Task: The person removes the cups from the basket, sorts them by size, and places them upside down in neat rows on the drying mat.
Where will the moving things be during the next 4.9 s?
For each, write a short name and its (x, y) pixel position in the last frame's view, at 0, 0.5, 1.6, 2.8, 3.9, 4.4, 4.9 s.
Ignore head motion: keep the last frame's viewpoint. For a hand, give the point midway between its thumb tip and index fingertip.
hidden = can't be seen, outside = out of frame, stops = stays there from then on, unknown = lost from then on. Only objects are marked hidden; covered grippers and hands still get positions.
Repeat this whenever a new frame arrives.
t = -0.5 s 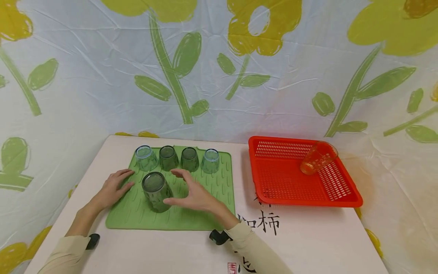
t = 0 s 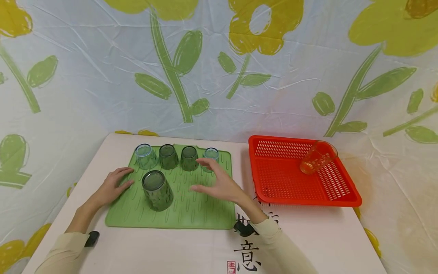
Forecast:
tall amber glass: (318, 158) (318, 158) (318, 158) (315, 158) (311, 157) (305, 159) (295, 160)
left hand: (132, 177) (132, 177) (132, 177) (132, 177) (132, 176) (132, 166) (141, 157)
right hand: (194, 174) (228, 158) (302, 137) (323, 152) (317, 148) (308, 150) (296, 152)

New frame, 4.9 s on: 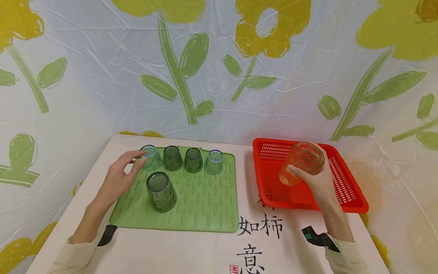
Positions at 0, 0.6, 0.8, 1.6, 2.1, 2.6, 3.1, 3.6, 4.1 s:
tall amber glass: (301, 164) (277, 164) (268, 166) (230, 179) (227, 181) (225, 184) (223, 186) (216, 190) hidden
left hand: (146, 158) (171, 161) (183, 164) (219, 186) (219, 189) (211, 188) (207, 183) (212, 182) unknown
right hand: (301, 156) (276, 160) (266, 161) (230, 174) (235, 173) (240, 178) (233, 187) (219, 195) unknown

